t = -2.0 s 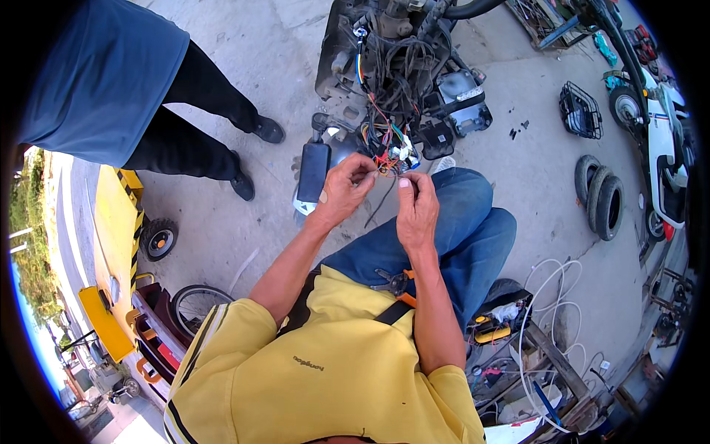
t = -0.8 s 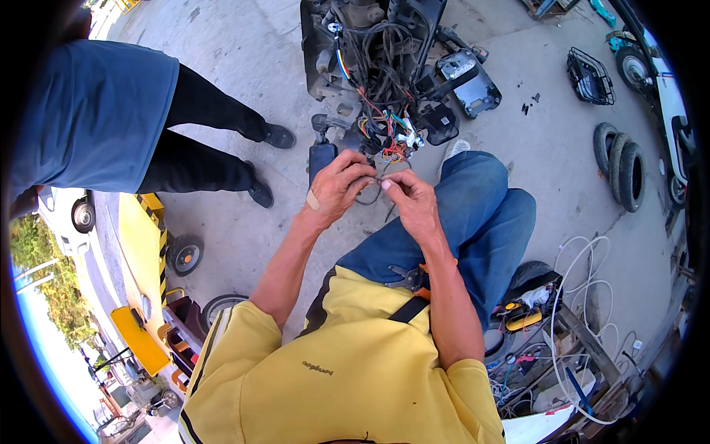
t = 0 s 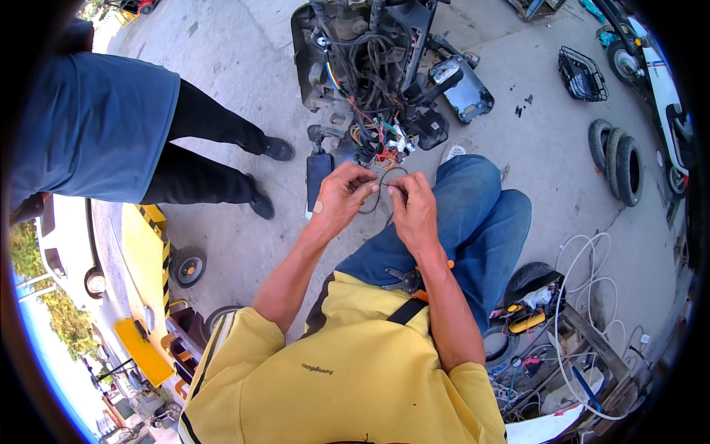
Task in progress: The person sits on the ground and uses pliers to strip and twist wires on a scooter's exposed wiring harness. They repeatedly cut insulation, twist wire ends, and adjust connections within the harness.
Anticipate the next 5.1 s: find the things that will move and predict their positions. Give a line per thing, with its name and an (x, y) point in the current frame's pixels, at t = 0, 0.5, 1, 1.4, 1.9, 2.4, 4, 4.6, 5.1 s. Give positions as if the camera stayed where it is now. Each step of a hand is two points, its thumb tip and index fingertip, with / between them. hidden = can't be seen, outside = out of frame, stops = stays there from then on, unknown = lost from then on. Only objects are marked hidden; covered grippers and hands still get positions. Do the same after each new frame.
multicolored wiring harness with connectors: (387, 147) (385, 146) (382, 153) (379, 155) (375, 154) (375, 152) (379, 151) stops
thin black wire: (382, 182) (385, 187) (383, 200) (379, 206) stops
left hand: (374, 188)/(372, 179) (373, 172)/(373, 162) (370, 168)/(365, 164) (363, 169)/(360, 167) (364, 173)/(359, 170) (364, 173)/(360, 169) (366, 175)/(366, 166) (366, 166)/(365, 168) (365, 172)/(366, 164)
right hand: (392, 188)/(395, 182) (391, 178)/(391, 178) (385, 174)/(386, 171) (383, 176)/(387, 170) (380, 173)/(380, 166) (376, 172)/(377, 165) (382, 173)/(380, 168) stops

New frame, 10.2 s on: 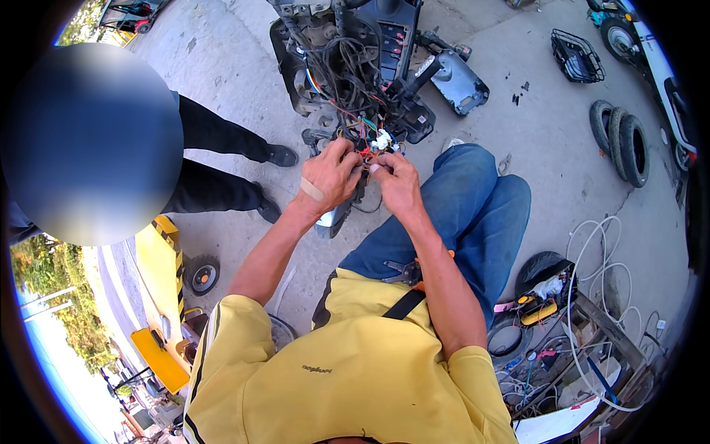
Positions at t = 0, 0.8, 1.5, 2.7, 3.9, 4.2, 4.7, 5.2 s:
thin black wire: (375, 208) (365, 208) (375, 183) (383, 180) stops
left hand: (358, 169)/(358, 160) (359, 169)/(356, 164) (352, 159)/(351, 161) (356, 192)/(359, 192) (359, 190)/(362, 191) (354, 188)/(356, 187) (358, 182)/(359, 183) (355, 181)/(354, 178)
right hand: (374, 168)/(373, 165) (371, 179)/(373, 175) (385, 195)/(383, 189) (400, 157)/(404, 143) (397, 158)/(402, 152) (404, 163)/(407, 152) (405, 165)/(413, 143) (399, 158)/(404, 149)

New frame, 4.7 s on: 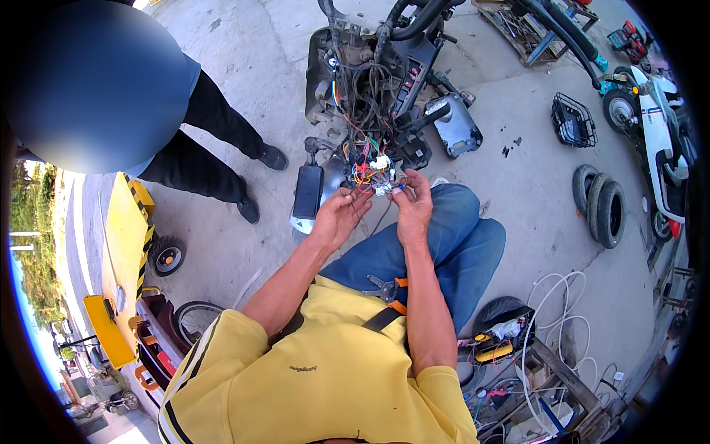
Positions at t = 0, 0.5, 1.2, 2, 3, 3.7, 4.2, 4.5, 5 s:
left hand: (349, 197)/(349, 198) (346, 196)/(346, 193) (345, 192)/(347, 194) (350, 195)/(351, 194) (352, 192)/(352, 192) (354, 196)/(356, 195) (339, 193)/(342, 191) (336, 196)/(340, 195) (330, 190)/(333, 190)
right hand: (395, 190)/(406, 172) (391, 183)/(397, 176) (402, 178)/(406, 179) (403, 180)/(406, 178) (404, 182)/(408, 180) (405, 182)/(406, 177) (391, 189)/(394, 180) (390, 188)/(395, 179) (396, 191)/(401, 178)

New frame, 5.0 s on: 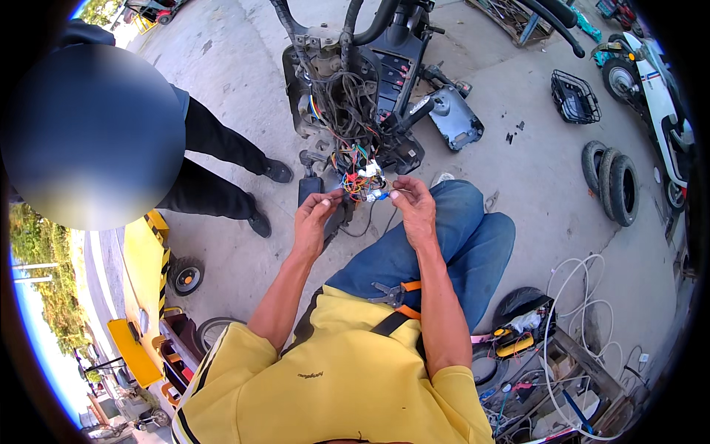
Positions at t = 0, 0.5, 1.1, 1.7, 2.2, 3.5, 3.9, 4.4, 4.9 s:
left hand: (328, 201)/(331, 200) (330, 197)/(334, 199) (326, 195)/(332, 195) (328, 196)/(334, 193) (347, 205)/(341, 197) (342, 186)/(339, 182) stops
right hand: (393, 194)/(398, 180) (379, 204)/(383, 189) (386, 199)/(394, 180) (392, 195)/(401, 170) (392, 196)/(402, 170) (387, 199)/(395, 176) (385, 193)/(389, 173) stops

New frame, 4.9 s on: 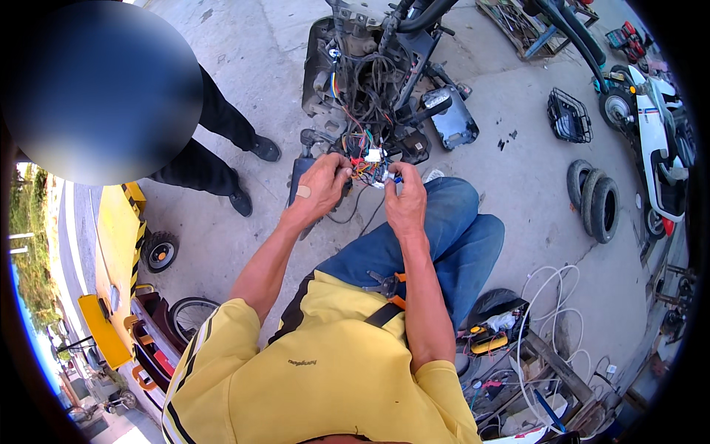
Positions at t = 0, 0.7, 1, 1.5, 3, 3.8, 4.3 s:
right hand: (391, 180)/(394, 164) (399, 177)/(398, 163) (391, 178)/(394, 166) (396, 168)/(396, 163) (387, 172)/(397, 154) (386, 158)/(392, 156) (387, 157)/(387, 153)

